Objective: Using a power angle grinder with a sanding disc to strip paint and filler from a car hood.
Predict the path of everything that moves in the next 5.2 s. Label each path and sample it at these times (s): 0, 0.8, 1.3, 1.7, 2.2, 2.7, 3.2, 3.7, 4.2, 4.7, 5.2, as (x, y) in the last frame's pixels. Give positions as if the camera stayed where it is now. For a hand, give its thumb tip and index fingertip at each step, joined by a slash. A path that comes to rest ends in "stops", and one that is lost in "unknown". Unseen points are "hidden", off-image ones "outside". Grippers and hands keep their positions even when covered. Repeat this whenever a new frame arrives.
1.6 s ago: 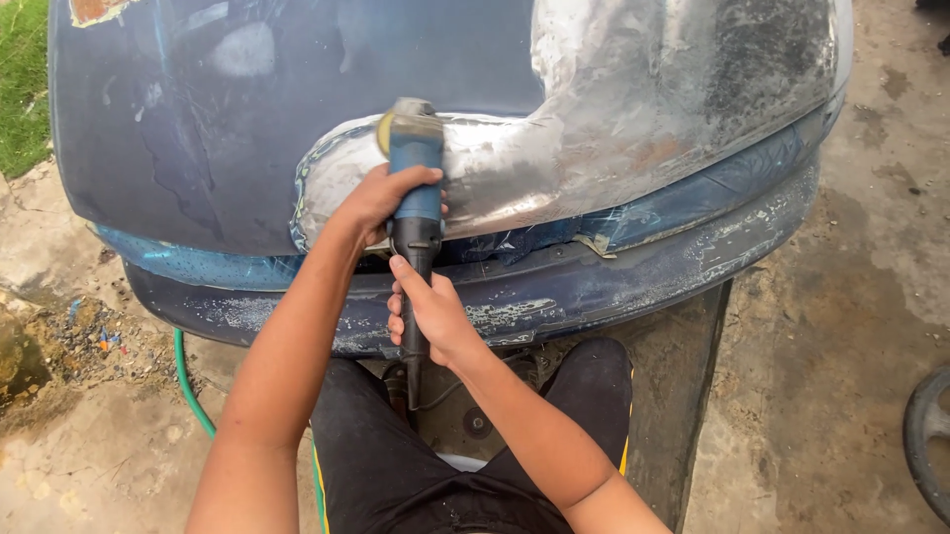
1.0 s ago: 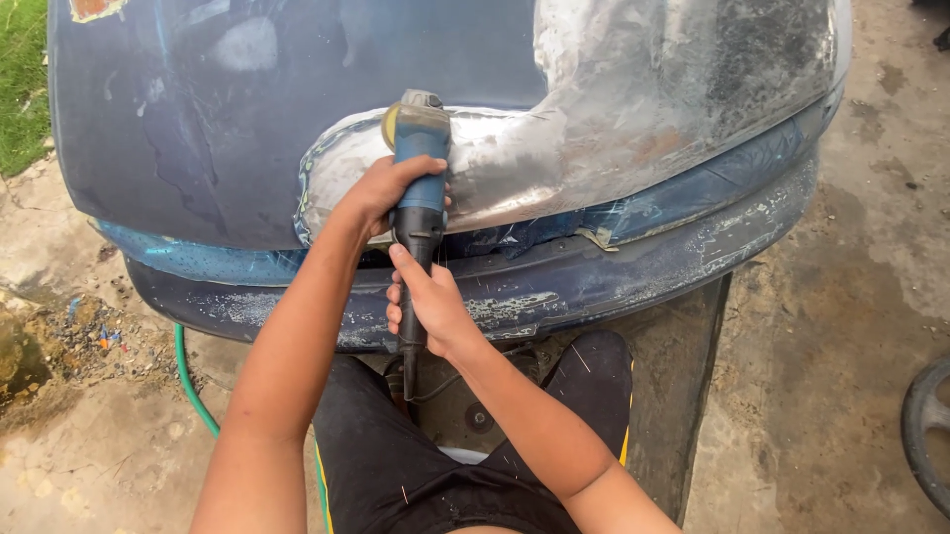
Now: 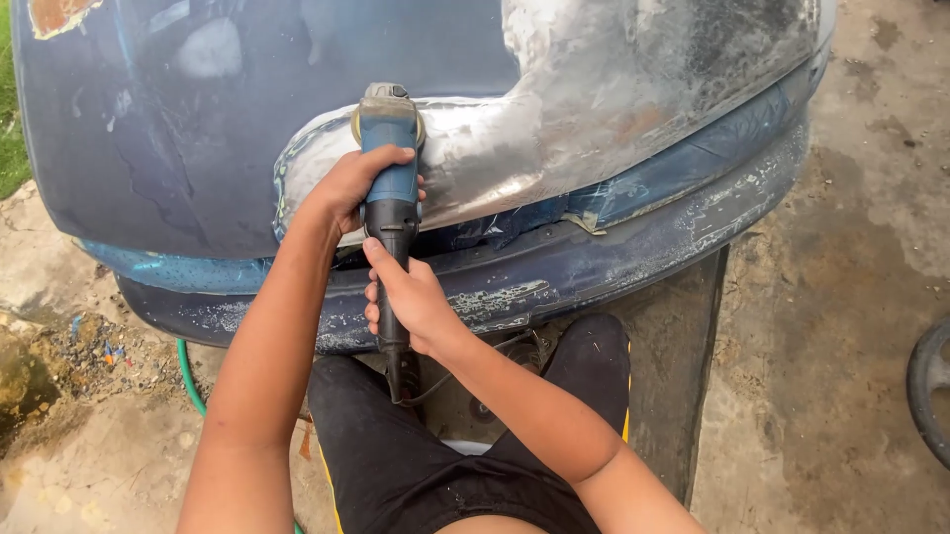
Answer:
blue angle grinder with yellow disc: (390, 188) (486, 191) (451, 163) (506, 181) (493, 140) (471, 131) (501, 126) (544, 128) (488, 132) (506, 148) (508, 141)
left hand: (418, 151)/(401, 161) (521, 165)/(496, 165) (469, 143)/(456, 146) (549, 145)/(501, 187) (524, 61)/(481, 140) (519, 51)/(463, 128) (555, 43)/(491, 124) (596, 37)/(530, 123) (540, 61)/(479, 132) (558, 82)/(493, 145) (562, 69)/(498, 134)
right hand: (365, 241)/(367, 275) (459, 247)/(456, 282) (468, 266)/(488, 287) (555, 278)/(574, 284) (559, 225)/(577, 233) (550, 206)/(559, 215) (580, 195)/(591, 202) (624, 197)/(635, 203) (563, 205)/(577, 209) (567, 226)/(582, 234) (573, 229)/(579, 234)

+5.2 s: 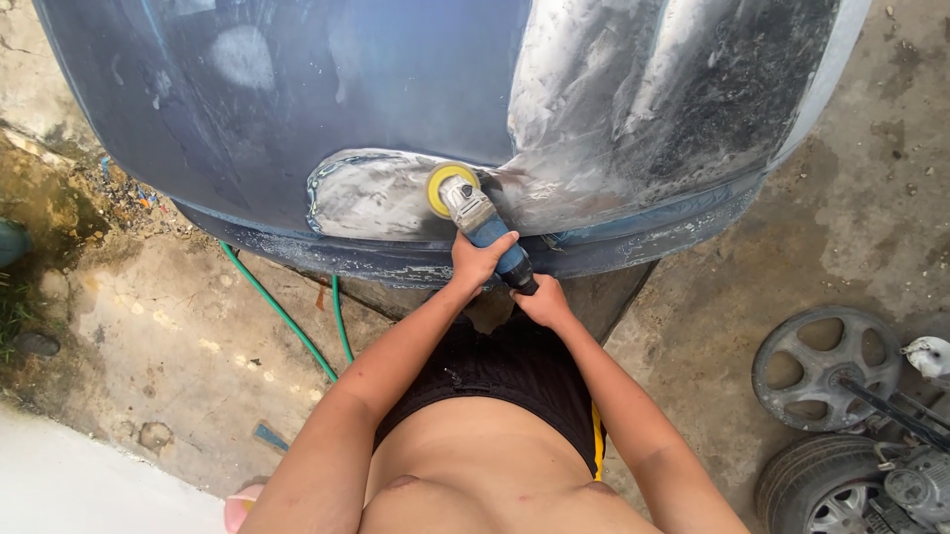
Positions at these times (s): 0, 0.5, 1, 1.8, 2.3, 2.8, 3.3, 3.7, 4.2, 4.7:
blue angle grinder with yellow disc: (485, 230) (460, 224) (478, 229) (467, 231) (472, 226) (455, 232) (450, 237) (443, 235) (432, 226) (448, 228)
left hand: (522, 229)/(479, 224) (500, 222)/(456, 219) (517, 231)/(474, 227) (506, 229)/(464, 228) (512, 224)/(468, 222) (489, 239)/(449, 229) (480, 253)/(448, 228) (475, 249)/(447, 230) (459, 231)/(433, 218) (479, 234)/(451, 222)
right hand: (517, 292)/(520, 296) (496, 287)/(503, 289) (511, 291)/(518, 296) (503, 294)/(509, 296) (507, 289)/(511, 293) (483, 299)/(485, 305) (457, 308)/(465, 311) (458, 307)/(460, 309) (453, 299)/(457, 304) (471, 300)/(474, 306)

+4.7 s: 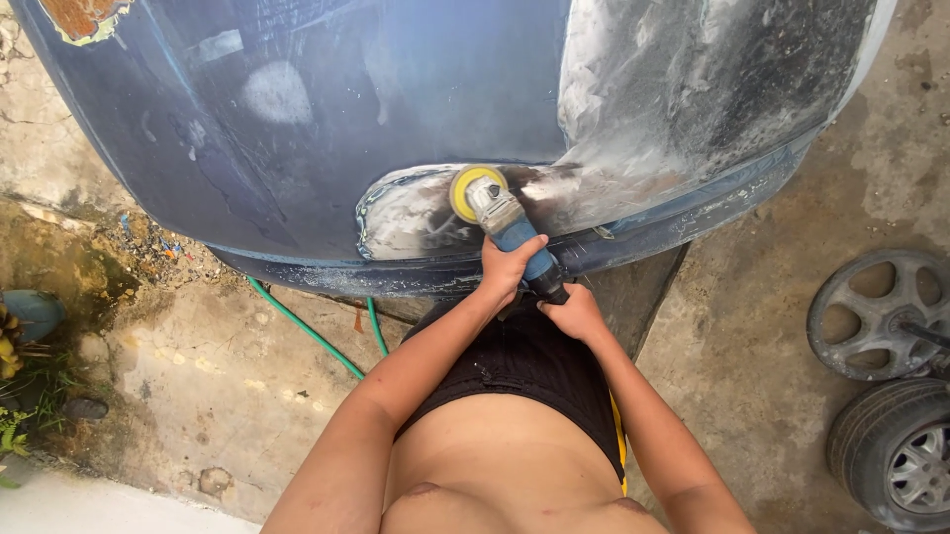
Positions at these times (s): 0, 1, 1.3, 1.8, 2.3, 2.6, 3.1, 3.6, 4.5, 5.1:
blue angle grinder with yellow disc: (512, 234) (511, 229) (515, 229) (515, 225) (520, 226) (523, 226) (526, 225) (521, 230) (457, 242) (454, 241)
left hand: (552, 235)/(513, 228) (552, 220)/(511, 223) (555, 219)/(516, 223) (555, 211)/(515, 216) (558, 215)/(521, 219) (562, 212)/(524, 216) (565, 214)/(528, 217) (562, 218)/(523, 222) (486, 253)/(453, 232) (484, 245)/(455, 234)
right hand: (545, 304)/(549, 309) (558, 296)/(563, 296) (563, 293)/(569, 294) (568, 286)/(574, 288) (576, 287)/(582, 289) (579, 287)/(585, 289) (579, 287)/(587, 290) (573, 291)/(581, 292) (478, 316)/(484, 320) (486, 315)/(491, 317)

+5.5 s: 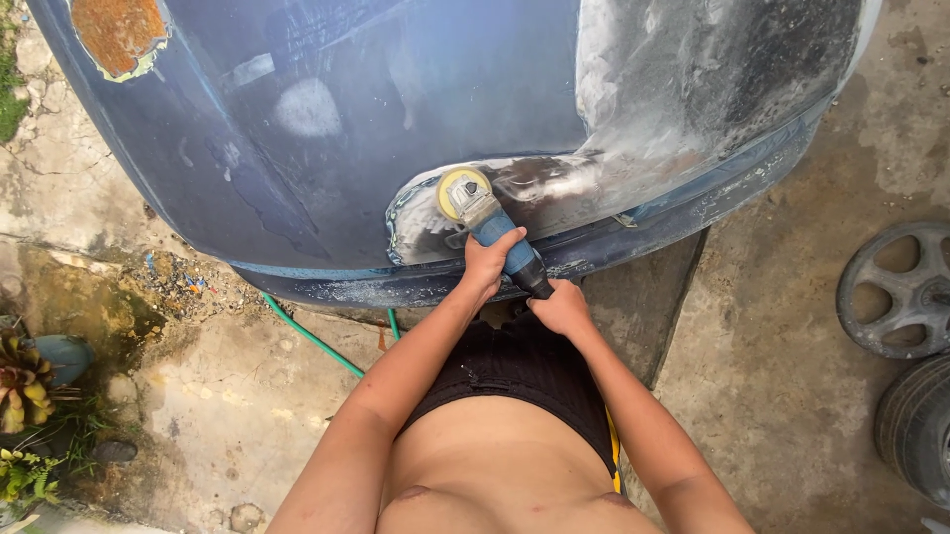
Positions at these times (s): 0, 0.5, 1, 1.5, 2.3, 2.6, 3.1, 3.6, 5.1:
blue angle grinder with yellow disc: (493, 228) (502, 225) (505, 225) (506, 221) (505, 223) (494, 223) (515, 225) (501, 230) (489, 226)
left hand: (529, 226)/(497, 224) (540, 221)/(508, 221) (542, 219)/(509, 219) (543, 216)/(509, 217) (543, 216)/(511, 221) (531, 216)/(502, 221) (553, 220)/(519, 222) (538, 224)/(505, 225) (526, 216)/(491, 221)
right hand: (533, 303)/(538, 305) (547, 301)/(550, 300) (550, 301)/(553, 300) (552, 296)/(554, 297) (555, 299)/(559, 298) (545, 297)/(548, 296) (561, 299)/(565, 301) (544, 299)/(548, 299) (540, 293)/(544, 295)

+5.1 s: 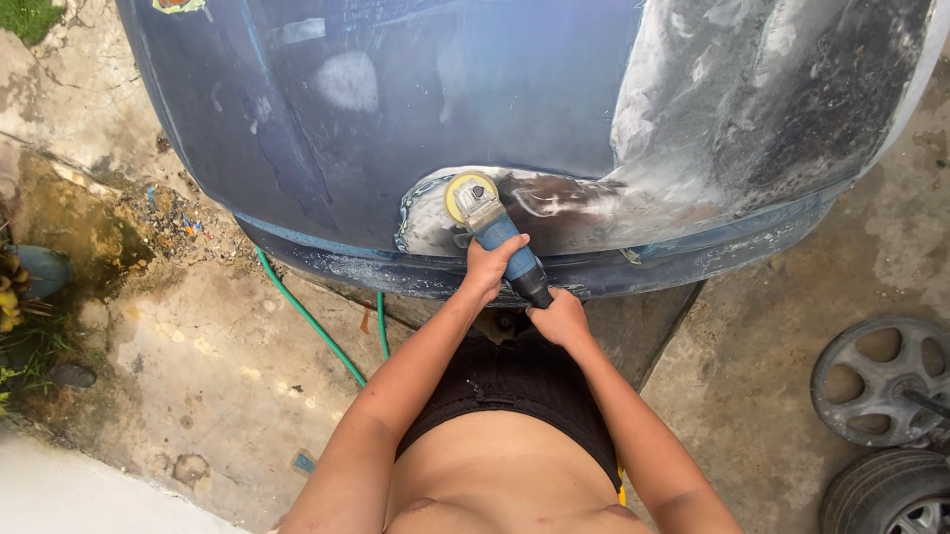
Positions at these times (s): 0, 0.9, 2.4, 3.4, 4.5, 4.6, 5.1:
blue angle grinder with yellow disc: (497, 234) (502, 242) (512, 233) (480, 243) (482, 231) stops
left hand: (536, 232)/(500, 230) (539, 247)/(510, 239) (551, 240)/(525, 233) (516, 239)/(481, 235) (525, 234)/(488, 227) stops
right hand: (533, 310)/(536, 312) (518, 324)/(524, 332) (522, 319)/(526, 327) (509, 312)/(515, 315) (511, 304)/(516, 307) stops

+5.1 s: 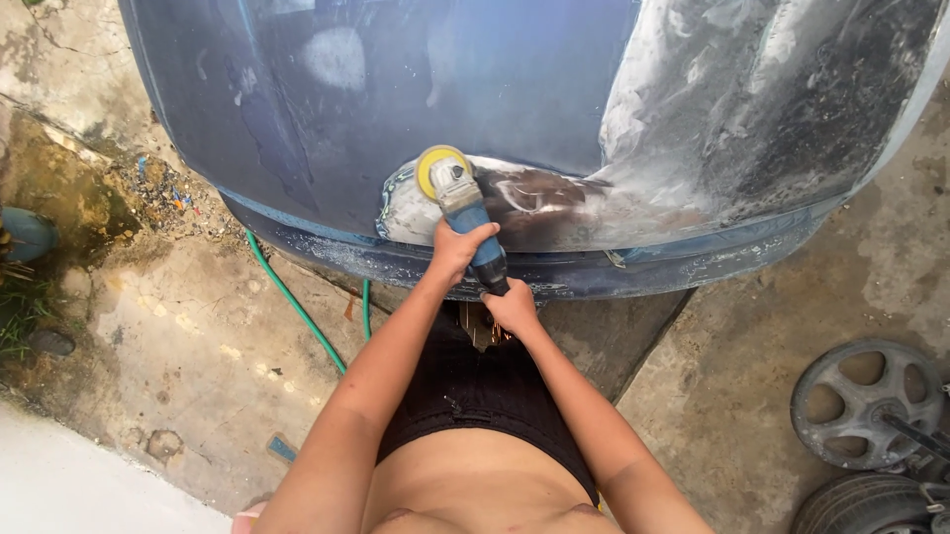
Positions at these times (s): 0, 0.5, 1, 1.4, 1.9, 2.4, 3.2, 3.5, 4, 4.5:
blue angle grinder with yellow disc: (466, 218) (465, 227) (449, 220) (448, 222) (470, 228) (441, 224) stops
left hand: (507, 225)/(474, 214) (504, 231)/(470, 223) (488, 226)/(456, 215) (485, 226)/(452, 218) (505, 236)/(474, 223) (478, 231)/(445, 219) (466, 227)/(434, 216) (484, 233)/(449, 217) (477, 233)/(442, 222) (476, 230)/(443, 218)
right hand: (488, 294)/(489, 299) (485, 302)/(489, 307) (475, 296)/(476, 300) (474, 296)/(478, 301) (485, 303)/(488, 308) (466, 298)/(465, 304) (456, 298)/(456, 301) (466, 300)/(467, 305) stops

